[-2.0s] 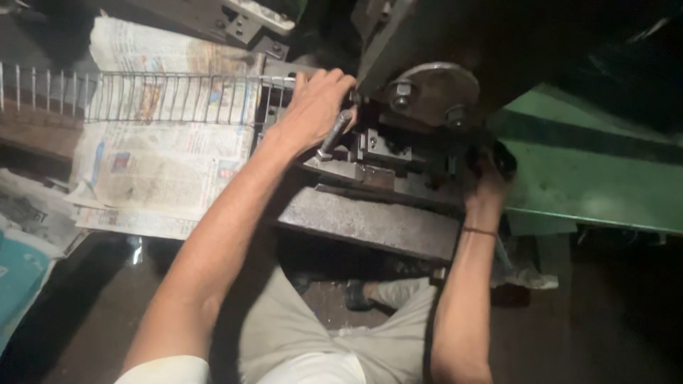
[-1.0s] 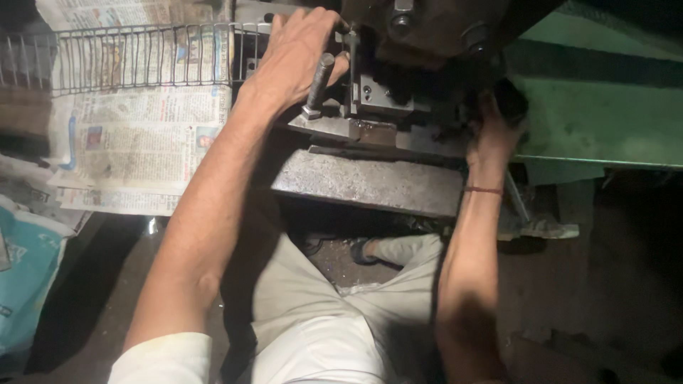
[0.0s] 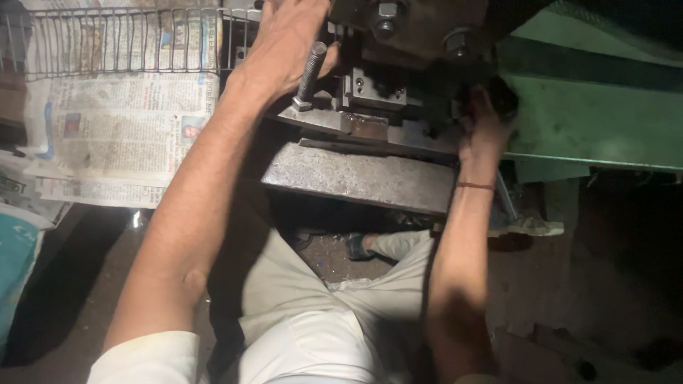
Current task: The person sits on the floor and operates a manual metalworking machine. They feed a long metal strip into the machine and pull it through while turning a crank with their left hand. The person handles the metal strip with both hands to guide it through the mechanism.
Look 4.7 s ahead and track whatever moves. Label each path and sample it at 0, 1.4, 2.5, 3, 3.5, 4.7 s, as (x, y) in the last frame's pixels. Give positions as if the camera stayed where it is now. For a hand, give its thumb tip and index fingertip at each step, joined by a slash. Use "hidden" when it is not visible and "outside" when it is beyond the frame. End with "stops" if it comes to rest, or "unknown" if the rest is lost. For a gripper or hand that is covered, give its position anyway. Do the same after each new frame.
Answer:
long metal wire grid strip: (162, 42) (161, 38) (174, 47) (185, 58) (163, 52) (176, 43)
right hand: (478, 92)/(495, 82) (470, 90)/(481, 83) (468, 93)/(477, 85) (474, 94)/(481, 83) (477, 86)/(478, 78) (469, 88)/(478, 77)

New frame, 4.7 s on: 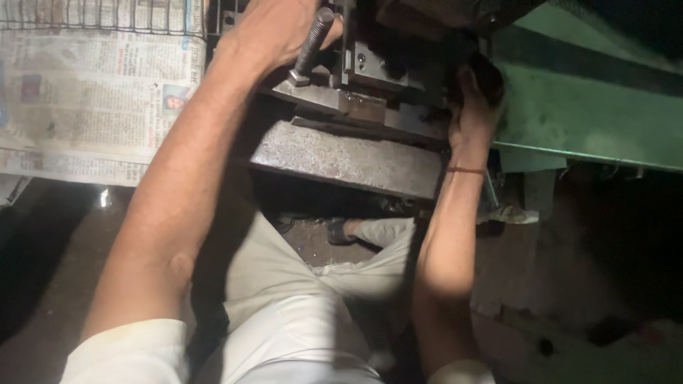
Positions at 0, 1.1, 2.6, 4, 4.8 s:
long metal wire grid strip: (155, 13) (147, 15) (138, 13) (139, 13) (147, 12)
left hand: (332, 24)/(313, 16) (326, 31)/(305, 26) (334, 9)/outside (318, 27)/outside (332, 27)/(314, 5)
right hand: (466, 74)/(475, 63) (474, 76)/(482, 65) (465, 66)/(487, 56) (460, 64)/(459, 54) (453, 67)/(460, 60)

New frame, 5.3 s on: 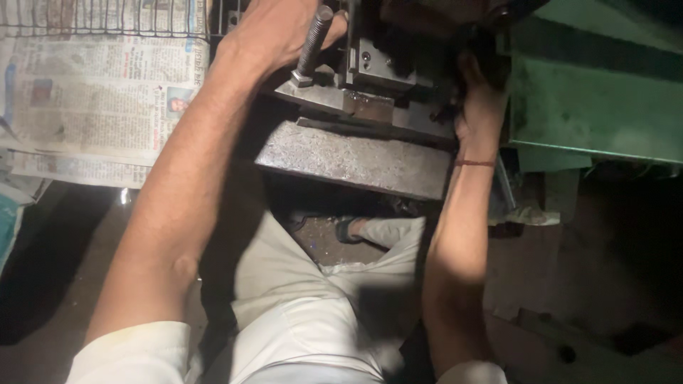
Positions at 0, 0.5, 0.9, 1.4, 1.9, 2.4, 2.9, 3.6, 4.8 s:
long metal wire grid strip: (155, 15) (154, 14) (155, 14) (135, 14) (144, 12) (149, 14) (149, 15) (152, 12) (156, 14)
left hand: (335, 23)/(308, 25) (335, 26)/(311, 19) (329, 25)/(308, 16) (325, 25)/outside (338, 22)/outside (337, 27)/(309, 16) (344, 26)/outside (336, 27)/(320, 10) (346, 25)/(328, 0)
right hand: (464, 58)/(470, 50) (459, 60)/(467, 53) (459, 59)/(460, 52) (464, 61)/(467, 56) (455, 61)/(452, 55) (464, 62)/(466, 51) (450, 57)/(459, 48) (454, 54)/(457, 54) (453, 58)/(454, 55)

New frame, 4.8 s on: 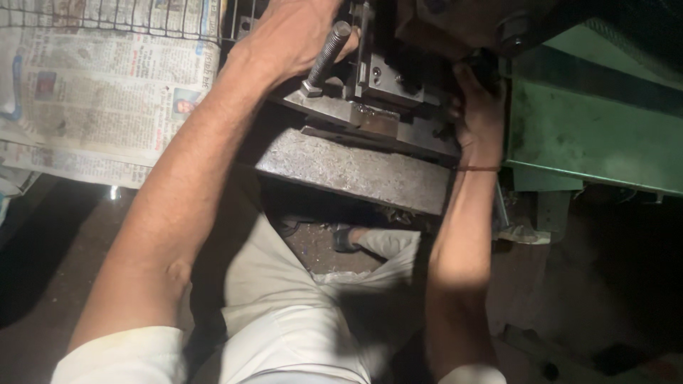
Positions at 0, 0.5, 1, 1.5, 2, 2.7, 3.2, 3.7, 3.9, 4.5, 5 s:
left hand: (353, 33)/(336, 9) (346, 29)/(320, 15) (352, 30)/(336, 7) (346, 31)/(330, 12) (341, 31)/(328, 15) (351, 33)/(331, 19) (350, 31)/(329, 13) (360, 30)/(340, 17) (360, 30)/(339, 13) (351, 30)/(328, 20) (352, 33)/(335, 12)
right hand: (457, 70)/(459, 67) (459, 64)/(465, 57) (455, 68)/(457, 67) (456, 65)/(460, 66) (463, 66)/(470, 59) (455, 63)/(462, 65) (450, 61)/(459, 56) (450, 67)/(456, 65) (453, 65)/(458, 64) (453, 61)/(460, 58) (449, 64)/(455, 63)

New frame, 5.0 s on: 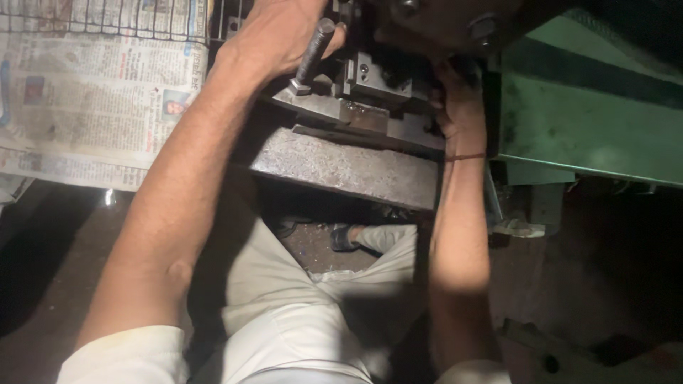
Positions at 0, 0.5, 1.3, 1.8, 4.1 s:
left hand: (337, 34)/(320, 14) (329, 35)/(321, 5) (338, 28)/(324, 8) (332, 27)/(311, 20) (333, 36)/outside
right hand: (436, 62)/(442, 61) (440, 68)/(448, 59) (435, 62)/(436, 53) (434, 56)/(429, 47) (436, 66)/(437, 59)

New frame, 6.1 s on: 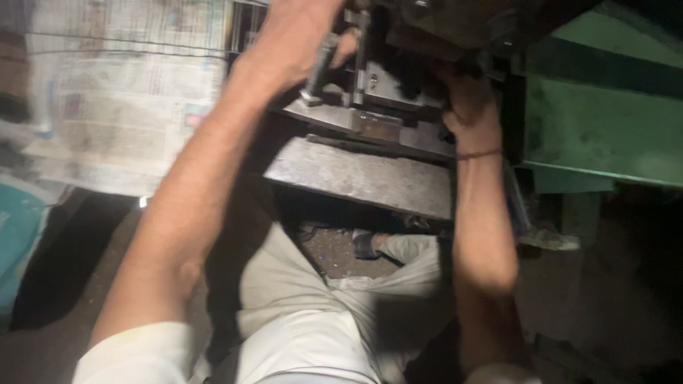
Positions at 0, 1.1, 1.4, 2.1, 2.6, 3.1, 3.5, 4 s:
long metal wire grid strip: (165, 23) (149, 21) (148, 24) (186, 33) (187, 38) (186, 38) (181, 40) (189, 37)
left hand: (347, 40)/outside (335, 37)/outside (340, 42)/(321, 12) (327, 47)/(319, 21) (327, 50)/(302, 34) (325, 48)/(323, 20) (320, 49)/(320, 25) (329, 53)/(323, 23)
right hand: (444, 96)/(440, 70) (437, 105)/(432, 63) (429, 100)/(415, 66) (402, 79)/(399, 62) (399, 72)/(403, 58) (403, 74)/(402, 67) stops

